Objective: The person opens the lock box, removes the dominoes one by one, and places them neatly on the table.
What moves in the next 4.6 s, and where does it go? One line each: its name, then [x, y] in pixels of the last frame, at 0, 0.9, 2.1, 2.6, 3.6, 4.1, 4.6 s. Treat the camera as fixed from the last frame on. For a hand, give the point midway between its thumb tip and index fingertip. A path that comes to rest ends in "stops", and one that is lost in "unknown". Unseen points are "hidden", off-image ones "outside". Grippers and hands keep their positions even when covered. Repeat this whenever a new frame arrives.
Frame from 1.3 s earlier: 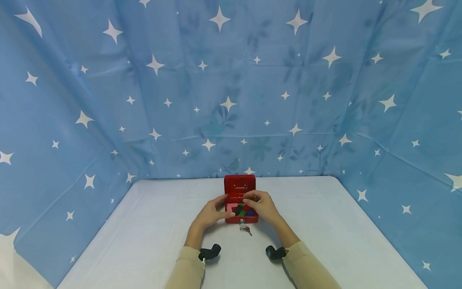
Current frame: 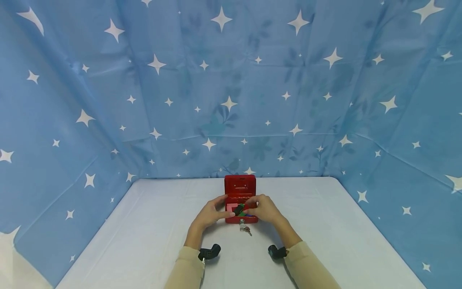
blue domino: [250, 215] hidden [250, 211] [249, 210] [249, 208] stops

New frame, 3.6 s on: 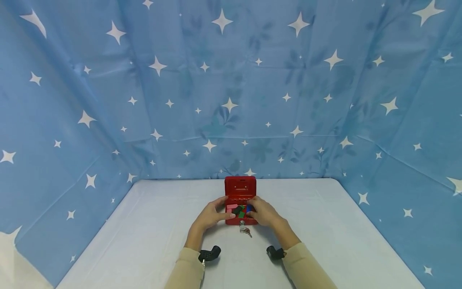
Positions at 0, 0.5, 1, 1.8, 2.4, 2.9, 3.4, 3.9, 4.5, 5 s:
blue domino: [249, 210] [249, 209] [250, 207] [253, 205] [255, 203] [258, 204] [258, 205] [260, 206] [262, 209] [262, 210]
right hand: [250, 210] [250, 210] [251, 207] [254, 205] [257, 204] [259, 205] [260, 206] [262, 208] [263, 210] [264, 212]

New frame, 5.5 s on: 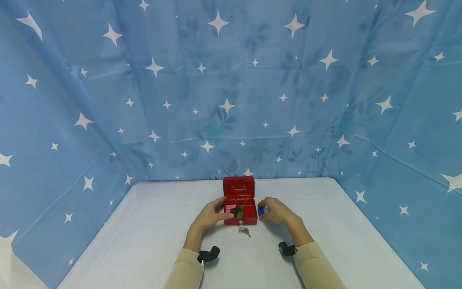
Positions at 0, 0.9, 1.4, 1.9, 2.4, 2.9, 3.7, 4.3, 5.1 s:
right hand: [263, 214] [264, 215] [264, 216] [264, 216] [264, 216] [264, 214] [260, 207] [258, 203] [251, 202]

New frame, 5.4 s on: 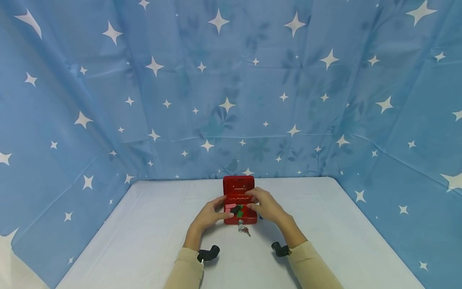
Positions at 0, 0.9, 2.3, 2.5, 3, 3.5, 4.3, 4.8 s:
right hand: [249, 201] [246, 206] [240, 209] [240, 210] stops

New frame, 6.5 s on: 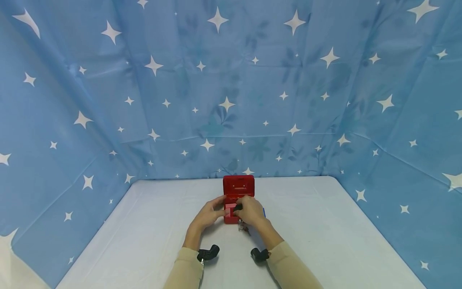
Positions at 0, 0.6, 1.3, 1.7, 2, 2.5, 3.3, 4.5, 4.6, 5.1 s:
black domino: [238, 207] [239, 206] [240, 206] [240, 206] [240, 204] [241, 202] [244, 201] [247, 198] stops
right hand: [238, 209] [240, 207] [240, 207] [240, 206] [241, 205] [243, 203] [246, 202] [249, 198] stops

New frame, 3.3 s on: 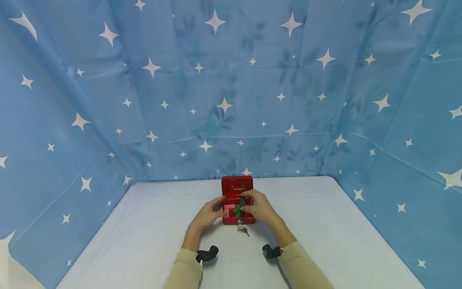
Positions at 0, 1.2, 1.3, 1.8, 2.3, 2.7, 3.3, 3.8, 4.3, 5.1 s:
black domino: [243, 201] [246, 198] [246, 198] [249, 198] [251, 198] [254, 198] [256, 199] [258, 200] [260, 201] [261, 205]
right hand: [244, 202] [247, 199] [248, 199] [250, 199] [253, 199] [255, 199] [258, 200] [260, 201] [262, 203] [264, 207]

